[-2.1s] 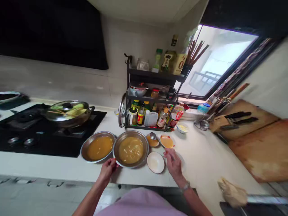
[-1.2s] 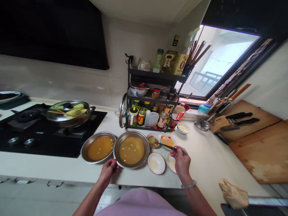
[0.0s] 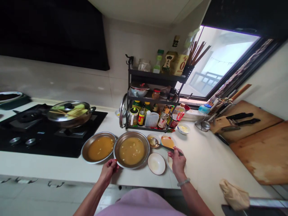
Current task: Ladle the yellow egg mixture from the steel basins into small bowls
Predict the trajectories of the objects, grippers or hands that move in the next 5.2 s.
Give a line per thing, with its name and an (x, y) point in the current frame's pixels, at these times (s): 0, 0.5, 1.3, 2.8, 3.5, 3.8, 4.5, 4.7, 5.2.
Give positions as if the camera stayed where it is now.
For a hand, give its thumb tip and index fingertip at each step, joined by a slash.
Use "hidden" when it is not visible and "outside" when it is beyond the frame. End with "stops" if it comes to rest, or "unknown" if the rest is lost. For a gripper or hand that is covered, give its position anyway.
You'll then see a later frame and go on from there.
small steel ladle: (164, 147) (165, 145) (161, 144) (155, 147) (162, 147) (164, 146) (157, 146) (153, 148) (161, 147)
right hand: (175, 149)/(174, 147) (179, 148)/(178, 148) (168, 154)/(165, 150) (166, 154)/(163, 151) (170, 148)/(169, 147) (176, 147)/(175, 147) (170, 149)/(169, 147) (163, 158)/(159, 154) (169, 150)/(167, 149)

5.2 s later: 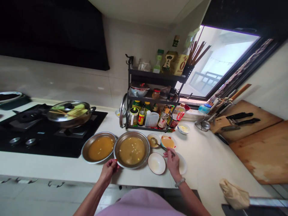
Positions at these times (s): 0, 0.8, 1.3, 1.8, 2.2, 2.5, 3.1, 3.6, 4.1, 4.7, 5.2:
small steel ladle: (161, 146) (165, 144) (155, 147) (162, 147) (164, 146) (164, 144) (156, 145) (163, 148) (165, 145) (155, 148) (162, 145)
right hand: (169, 149)/(167, 148) (178, 146)/(177, 146) (163, 160)/(159, 156) (171, 148)/(169, 147) (175, 147)/(175, 147) (177, 147)/(176, 146) (165, 159)/(161, 155) (172, 149)/(171, 148) (177, 147)/(176, 147) (165, 156)/(162, 153) (167, 150)/(165, 149)

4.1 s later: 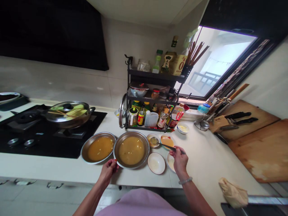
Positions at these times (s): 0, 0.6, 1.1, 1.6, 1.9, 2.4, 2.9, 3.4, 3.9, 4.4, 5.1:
small steel ladle: (165, 145) (155, 148) (162, 144) (163, 147) (164, 144) (153, 149) (162, 145) (163, 147) (160, 145) (159, 144) (163, 148)
right hand: (177, 147)/(176, 146) (165, 155)/(161, 152) (167, 150)/(164, 149) (174, 148)/(173, 147) (177, 147)/(176, 146) (162, 159)/(158, 156) (167, 152)/(165, 150) (175, 147)/(174, 147) (173, 148)/(172, 147) (167, 156)/(163, 151) (173, 148)/(173, 148)

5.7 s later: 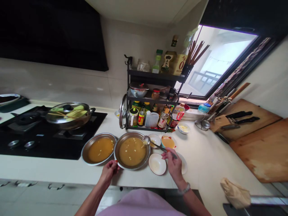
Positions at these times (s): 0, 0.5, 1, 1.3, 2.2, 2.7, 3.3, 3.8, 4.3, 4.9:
small steel ladle: (158, 146) (162, 145) (165, 148) (166, 145) (163, 146) (165, 147) (155, 151) (178, 149) (179, 151) (168, 149)
right hand: (169, 152)/(166, 149) (168, 153)/(165, 150) (175, 148)/(174, 148) (178, 147)/(176, 146) (168, 153)/(165, 151) (175, 148)/(174, 148) (163, 163)/(159, 160) (185, 154)/(184, 152) (192, 155)/(192, 155) (183, 152)/(182, 151)

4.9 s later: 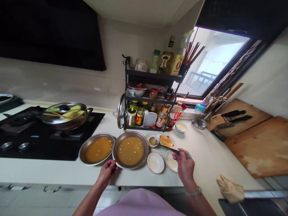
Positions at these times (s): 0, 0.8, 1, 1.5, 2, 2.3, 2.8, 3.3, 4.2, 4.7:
small steel ladle: (166, 148) (173, 146) (175, 149) (177, 149) (165, 147) (153, 149) (173, 146) (176, 150) (161, 147) (160, 144)
right hand: (181, 150)/(179, 149) (182, 153)/(180, 150) (182, 154)/(180, 152) (190, 152)/(190, 153) (179, 149)/(178, 149) (163, 158)/(159, 155) (182, 152)/(180, 149) (188, 153)/(187, 153) (174, 149)/(173, 148) (172, 156)/(168, 152)

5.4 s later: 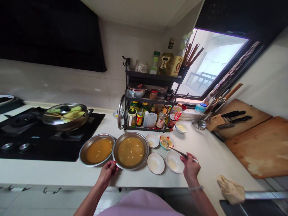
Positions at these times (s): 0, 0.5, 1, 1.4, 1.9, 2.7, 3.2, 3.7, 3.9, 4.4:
small steel ladle: (176, 150) (174, 147) (154, 149) (168, 145) (176, 150) (164, 146) (163, 145) (175, 149) stops
right hand: (188, 153)/(188, 153) (187, 150)/(187, 150) (164, 156)/(161, 153) (179, 153)/(176, 149) (187, 153)/(186, 153) (178, 149)/(176, 148) (173, 154)/(170, 150) (185, 154)/(183, 153) (183, 154)/(182, 151) (189, 153)/(189, 153)

